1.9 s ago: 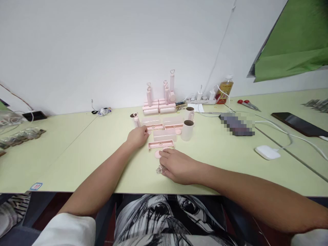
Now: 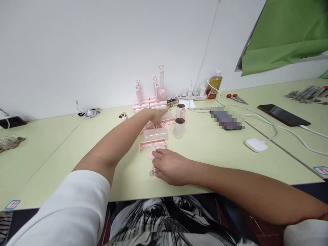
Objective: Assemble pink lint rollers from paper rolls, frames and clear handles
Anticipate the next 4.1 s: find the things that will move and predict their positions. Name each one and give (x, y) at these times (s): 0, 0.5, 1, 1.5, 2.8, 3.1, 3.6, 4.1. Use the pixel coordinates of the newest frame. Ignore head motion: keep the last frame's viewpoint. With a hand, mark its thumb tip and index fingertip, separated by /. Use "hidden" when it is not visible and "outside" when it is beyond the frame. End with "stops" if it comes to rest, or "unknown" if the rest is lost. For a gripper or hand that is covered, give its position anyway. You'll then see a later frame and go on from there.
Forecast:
left hand: (161, 131)/(168, 110) (161, 127)/(168, 109) (148, 129)/(157, 110) (146, 129)/(155, 110) (136, 134)/(140, 133) (137, 140)/(142, 132) (131, 136)/(125, 139) (134, 132)/(126, 134)

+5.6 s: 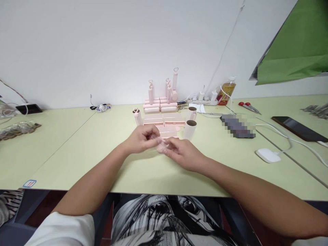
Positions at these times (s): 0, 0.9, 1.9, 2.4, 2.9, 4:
clear handle tube: (160, 146) (162, 142) (155, 136) (160, 134) (167, 130) (177, 141)
pink handle plug with heart loop: hidden (167, 141) (172, 137) (180, 131) hidden hidden
left hand: (160, 140)/(156, 139) (166, 145)/(161, 142) (154, 124)/(154, 128) (165, 138)/(158, 134) (165, 139)/(164, 134) (176, 153)/(169, 147)
right hand: (164, 150)/(164, 148) (169, 141)/(173, 152) (175, 134)/(176, 150) (182, 127)/(181, 140) (203, 118)/(206, 123) (177, 145)/(175, 140)

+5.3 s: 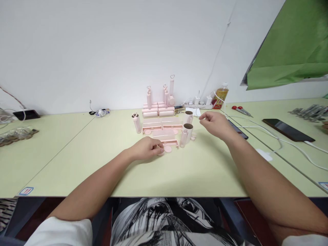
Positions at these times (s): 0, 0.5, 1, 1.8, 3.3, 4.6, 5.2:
white paper roll: (188, 133) (188, 133) (188, 133) (187, 132) (192, 123) (173, 156) (175, 154)
round pink end cap: (160, 152) (160, 152) (160, 152) (160, 152) hidden (164, 140) (167, 144)
left hand: (163, 151)/(162, 152) (155, 137)/(154, 140) (159, 143)/(158, 144) (159, 144)/(159, 144) (164, 152)/(164, 154) (165, 144)/(157, 144) (166, 149)/(162, 148)
right hand: (201, 123)/(199, 122) (200, 122)/(200, 124) (194, 120)/(194, 122) (189, 125)/(188, 123) (187, 127)/(189, 119) (166, 160)/(162, 151) (166, 158)/(163, 149)

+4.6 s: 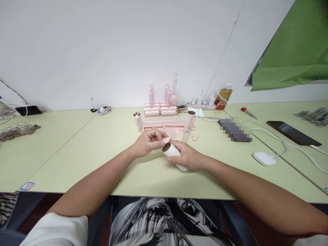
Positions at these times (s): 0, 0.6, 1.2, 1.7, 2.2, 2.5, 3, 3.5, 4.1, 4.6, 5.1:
white paper roll: (175, 156) (177, 155) (177, 152) (177, 152) (183, 146) (182, 146) (182, 146) (180, 149) (177, 132) (172, 137) (168, 146)
round pink end cap: (166, 140) (169, 144) (171, 139) (171, 140) (182, 136) (182, 135) (181, 137) (183, 134) (193, 131) (187, 136) hidden
round pink end cap: (169, 149) (169, 149) (169, 149) (169, 149) (169, 149) (166, 159) (163, 162) (158, 142) (152, 134) (155, 138) (156, 140)
left hand: (167, 144)/(158, 144) (168, 149)/(164, 147) (168, 151)/(164, 124) (165, 146)/(167, 139) (166, 160)/(171, 154) (166, 161)/(165, 161) (166, 169)/(164, 160) (161, 148)/(151, 146) (158, 138)/(148, 144) (164, 147)/(147, 144) (163, 144)/(148, 144)
right hand: (167, 160)/(164, 151) (167, 158)/(164, 148) (169, 151)/(167, 144) (169, 152)/(168, 145) (177, 144)/(177, 139) (176, 144)/(176, 138) (175, 145)/(175, 138) (178, 141)/(175, 130) (186, 130)/(195, 133) (180, 135)/(190, 138) (169, 157)/(167, 143)

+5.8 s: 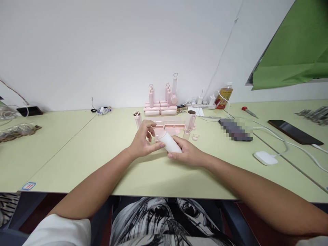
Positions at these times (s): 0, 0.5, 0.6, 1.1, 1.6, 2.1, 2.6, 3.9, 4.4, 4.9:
white paper roll: (170, 143) (169, 138) (167, 137) (156, 130) (155, 132) (155, 134) (159, 143) (160, 153) (160, 154) (160, 150)
pink roller frame: hidden hidden hidden (166, 143) (165, 143) (161, 159) (162, 156) (163, 164) (162, 166) (162, 161)
round pink end cap: (162, 135) (167, 126) (165, 126) (155, 120) (157, 122) (158, 124) (164, 132) hidden hidden (169, 146)
left hand: (164, 145)/(158, 129) (168, 145)/(166, 125) (170, 147)/(165, 124) (162, 137)/(154, 118) unknown
right hand: (167, 156)/(164, 143) (167, 152)/(164, 134) (168, 155)/(163, 132) (176, 146)/(170, 141) (175, 155)/(177, 155) (173, 157)/(176, 158) (177, 157)/(172, 153) (172, 153)/(172, 154) (172, 155)/(173, 158) (168, 147)/(166, 150)

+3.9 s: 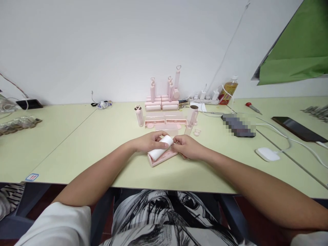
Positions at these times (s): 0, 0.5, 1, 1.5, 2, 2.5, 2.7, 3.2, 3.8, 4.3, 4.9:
white paper roll: (160, 148) (161, 149) (160, 145) (164, 145) (164, 145) (164, 145) (165, 145) (164, 145) (164, 143) (167, 144) (167, 144)
pink roller frame: (163, 158) (163, 160) (163, 155) (166, 154) (174, 153) (173, 152) (174, 151) (173, 150) (172, 145) (177, 145) (176, 144)
left hand: (170, 147)/(172, 140) (160, 155)/(173, 142) (160, 154)/(173, 138) (169, 153)/(179, 140) (175, 153)/(165, 147) (174, 153)/(164, 147) (174, 153)/(164, 146) (173, 154)/(164, 145) (172, 154)/(160, 143) (174, 153)/(164, 145) (174, 153)/(164, 144)
right hand: (173, 148)/(173, 149) (173, 150)/(174, 152) (169, 141)/(167, 144) (170, 141)/(166, 145) (170, 146)/(175, 147) (168, 147)/(172, 151) (168, 148)/(174, 150) (167, 147)/(173, 150) (167, 149)/(171, 148) (166, 152)/(167, 146) (165, 151)/(164, 143)

